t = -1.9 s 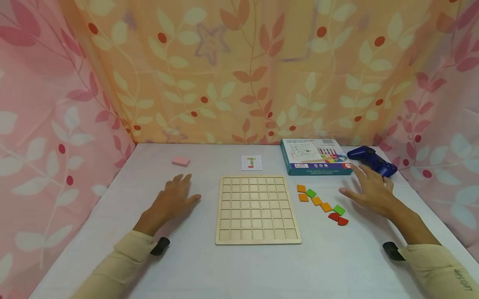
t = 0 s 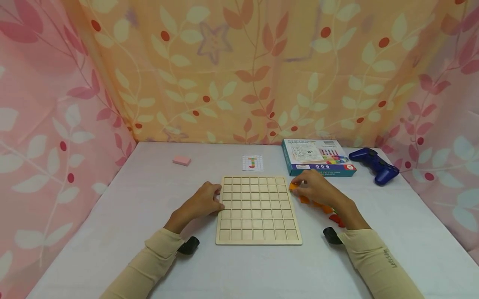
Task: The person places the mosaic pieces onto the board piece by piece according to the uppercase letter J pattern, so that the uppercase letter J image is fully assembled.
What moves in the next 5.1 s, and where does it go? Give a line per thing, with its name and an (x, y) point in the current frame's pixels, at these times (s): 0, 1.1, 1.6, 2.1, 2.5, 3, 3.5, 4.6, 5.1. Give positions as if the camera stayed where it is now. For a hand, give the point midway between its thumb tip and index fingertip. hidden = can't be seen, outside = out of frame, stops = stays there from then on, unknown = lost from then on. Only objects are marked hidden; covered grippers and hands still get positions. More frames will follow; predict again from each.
orange square tile: (293, 188) (248, 188) stops
orange square tile: (304, 199) (304, 199) (304, 199) (304, 199) (304, 199) (304, 199) (304, 198) (291, 191) (274, 189)
right hand: (292, 189) (246, 189) (243, 188) (245, 188) (263, 189) (291, 195) (302, 200) (290, 192) (273, 190)

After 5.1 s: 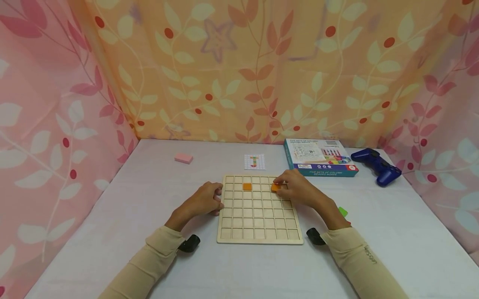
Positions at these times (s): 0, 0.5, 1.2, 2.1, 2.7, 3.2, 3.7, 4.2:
orange square tile: (275, 189) (267, 188) stops
green square tile: (315, 195) (315, 195) (315, 195) (315, 195) (314, 192) (315, 192) (305, 188) (285, 183)
right hand: (275, 190) (266, 189) (266, 188) (303, 188) (309, 191) (314, 194) (305, 190) (285, 185)

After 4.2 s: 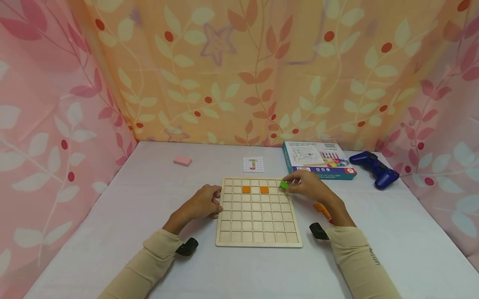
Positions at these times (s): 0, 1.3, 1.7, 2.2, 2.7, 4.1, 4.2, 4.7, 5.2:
green square tile: (284, 185) (256, 190) stops
orange square tile: (319, 207) (319, 207) (319, 207) hidden hidden (321, 208) (321, 207) (304, 203) (283, 197)
right hand: (284, 187) (256, 191) (254, 190) (265, 191) (294, 197) (319, 211) (319, 211) (302, 205) (281, 199)

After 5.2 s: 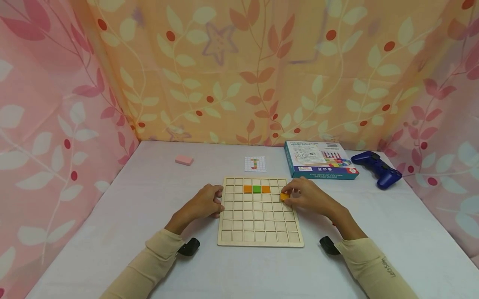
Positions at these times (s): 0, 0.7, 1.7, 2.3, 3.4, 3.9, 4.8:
orange square tile: (284, 197) (268, 199) (263, 199) (257, 197) stops
right hand: (282, 199) (263, 198) (259, 201) (254, 198) (288, 200) (319, 205) (344, 215)

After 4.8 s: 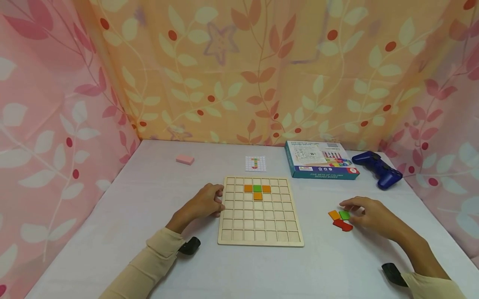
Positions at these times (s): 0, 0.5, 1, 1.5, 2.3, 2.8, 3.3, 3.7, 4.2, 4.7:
green square tile: (344, 215) (345, 213) (320, 205) (293, 200) (265, 203) (259, 204) stops
right hand: (344, 215) (344, 216) (319, 208) (292, 201) (263, 206) (257, 208) (257, 207) (270, 204) (304, 204) (326, 210)

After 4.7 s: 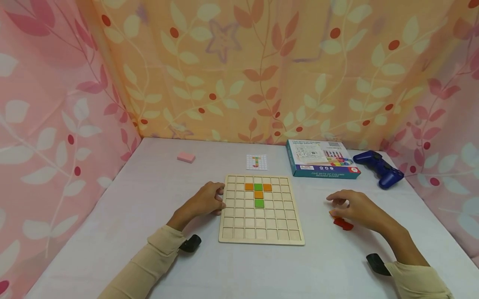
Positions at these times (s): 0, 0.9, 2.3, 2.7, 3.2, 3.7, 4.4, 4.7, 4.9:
orange square tile: hidden (333, 211) (284, 205) (273, 207) (261, 210) stops
right hand: (327, 209) (333, 212) (282, 208) (270, 211) (258, 213) (258, 215) (287, 212) (307, 214) (319, 216)

